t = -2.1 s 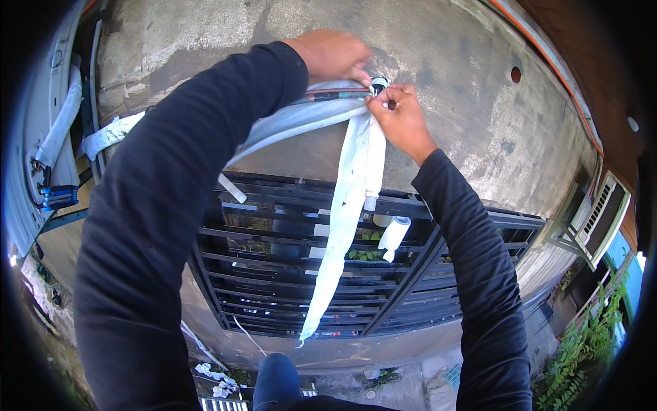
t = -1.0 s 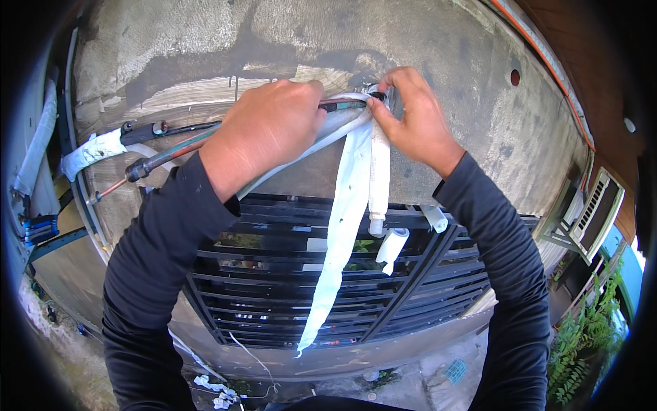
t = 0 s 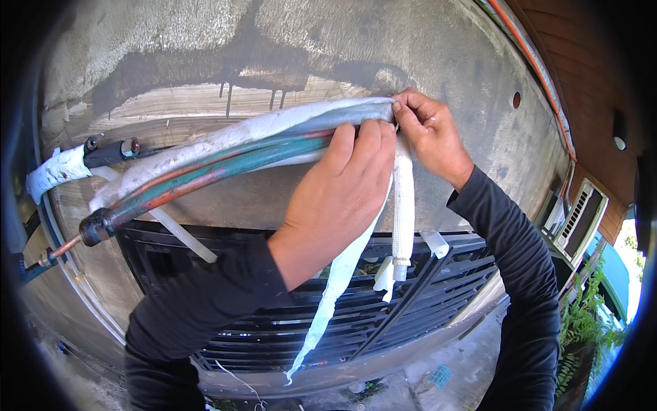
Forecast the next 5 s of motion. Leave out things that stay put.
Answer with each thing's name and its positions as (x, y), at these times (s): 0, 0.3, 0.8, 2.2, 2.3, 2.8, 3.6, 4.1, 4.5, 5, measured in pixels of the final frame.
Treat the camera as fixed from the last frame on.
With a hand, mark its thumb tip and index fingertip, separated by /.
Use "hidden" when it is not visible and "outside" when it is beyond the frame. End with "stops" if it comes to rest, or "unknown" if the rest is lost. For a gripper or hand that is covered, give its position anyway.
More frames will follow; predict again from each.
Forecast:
thick copper pipe with green patina: (241, 162) (254, 162) (258, 165) (238, 170) (251, 172) (235, 186) (200, 203) stops
thin copper pipe with flare nut: (231, 153) (241, 154) (247, 158) (208, 168) (219, 170) (218, 178) (206, 138) (202, 95) (194, 121) (210, 113)
split gray-white foam insulation sleeve: (251, 130) (252, 135) (271, 190) (298, 217) (298, 217) (298, 217) (311, 222) (345, 181) (318, 227) (331, 229)
left hand: (373, 174)/(385, 134) (376, 168)/(390, 135) (370, 177)/(387, 140) (351, 141)/(324, 142) (353, 144)/(336, 140) (370, 145)/(327, 155) (358, 126)/(339, 124) (373, 116)/(348, 110) (367, 126)/(347, 120) (368, 129)/(351, 116)
right hand: (394, 109)/(388, 112) (395, 111)/(388, 114) (396, 131)/(392, 119) (358, 119)/(351, 127) (353, 124)/(346, 129) (405, 93)/(376, 99) (386, 142)/(391, 109) (394, 142)/(405, 126) (396, 145)/(395, 139) (403, 149)/(395, 150)

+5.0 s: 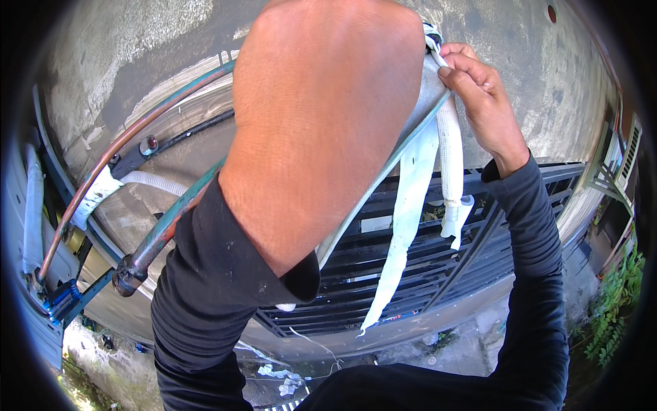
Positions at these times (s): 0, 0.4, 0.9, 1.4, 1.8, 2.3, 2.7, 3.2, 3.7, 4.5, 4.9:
thick copper pipe with green patina: (210, 177) (210, 177) (210, 177) (210, 177) (230, 173) (230, 148) (237, 125) (231, 121) (269, 121) (264, 127) (253, 125)
thin copper pipe with flare nut: (195, 85) (190, 75) (187, 80) (216, 125) (217, 93) stops
split gray-white foam insulation sleeve: (382, 175) (381, 165) (380, 152) (331, 202) (358, 165) (410, 95) stops
left hand: (388, 51)/(363, 40) (393, 42)/(369, 35) (392, 36)/(367, 32) (397, 74)/(392, 60) (326, 122)/(314, 106) (313, 105)/(296, 103) (315, 98)/(288, 96) (315, 101)/(287, 94) (349, 100)/(319, 89) (381, 82)/(355, 73) (374, 83)/(347, 76)
right hand: (443, 73)/(435, 76) (433, 59)/(440, 67) (434, 64)/(436, 66) (434, 67)/(442, 53) (387, 116)/(359, 64) (333, 99)/(322, 87) (327, 96)/(327, 90) (328, 94)/(325, 88) (442, 75)/(417, 34) (415, 58)/(403, 39) (415, 58)/(406, 41)

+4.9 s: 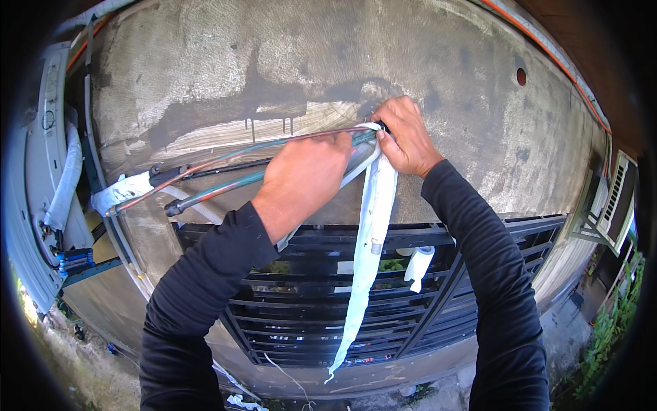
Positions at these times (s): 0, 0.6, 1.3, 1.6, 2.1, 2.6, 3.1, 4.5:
thick copper pipe with green patina: (262, 176) (258, 168) (257, 169) (260, 168) (264, 163) stops
left hand: (345, 155)/(328, 149) (330, 156)/(326, 148) (332, 159)/(326, 152) (310, 166)/(278, 165) (293, 169)/(256, 169) (296, 169)/(261, 167) (295, 169)/(261, 164) (254, 174)/(233, 167)
right hand: (381, 135)/(377, 121) (381, 137)/(379, 122) (377, 159)/(365, 133) (324, 178)/(313, 140) (305, 160)/(310, 148) (307, 154)/(317, 153) (307, 155)/(317, 153) (289, 164)/(294, 147)

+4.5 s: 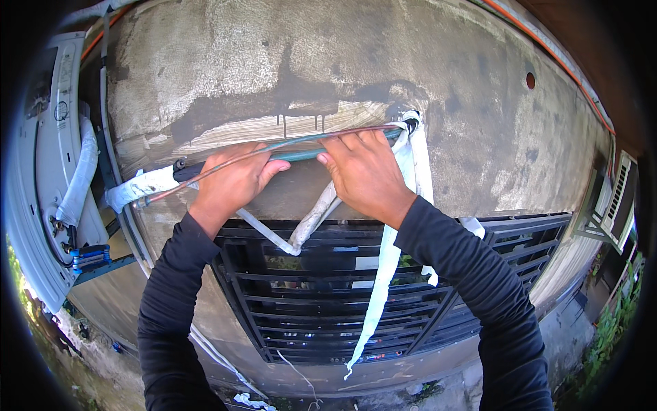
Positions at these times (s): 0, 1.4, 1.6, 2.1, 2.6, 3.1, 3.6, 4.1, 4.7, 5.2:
thick copper pipe with green patina: (300, 155) (277, 163) stops
thin copper pipe with flare nut: (277, 145) (278, 138) (268, 149) (268, 142) (240, 149) (245, 133) (237, 143) (241, 151) (235, 153) (231, 155)
left hand: (287, 169)/(264, 162) (204, 149)/(209, 140) (171, 159)/(180, 150) (188, 149)/(192, 154) (191, 173)/(193, 163) (195, 170)/(190, 162) (192, 173)/(190, 165) (191, 174)/(192, 161) (193, 176)/(194, 163) (196, 179)/(195, 166)
right hand: (323, 160)/(327, 143) (317, 132)/(327, 142) (289, 141)/(301, 149) (274, 139)/(284, 140) (218, 149)/(231, 153) (241, 134)/(255, 138) (223, 152)/(242, 154) (226, 157)/(250, 157) (229, 160)/(252, 163) (230, 159)/(252, 155)

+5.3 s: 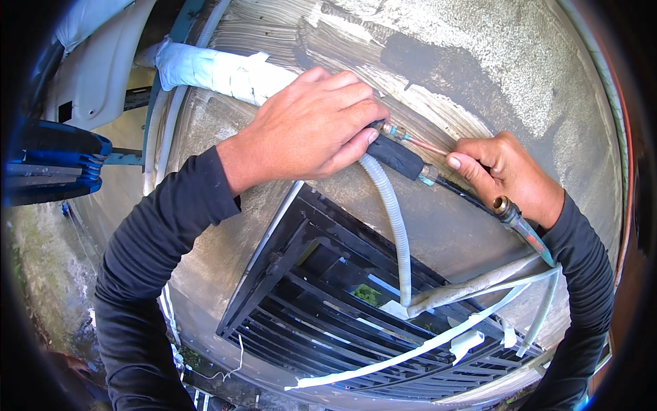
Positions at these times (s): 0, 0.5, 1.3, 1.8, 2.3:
left hand: (361, 133)/(378, 116) (369, 129)/(383, 116) (369, 122)/(374, 111) (375, 116)/(380, 104) (370, 126)/(370, 115)

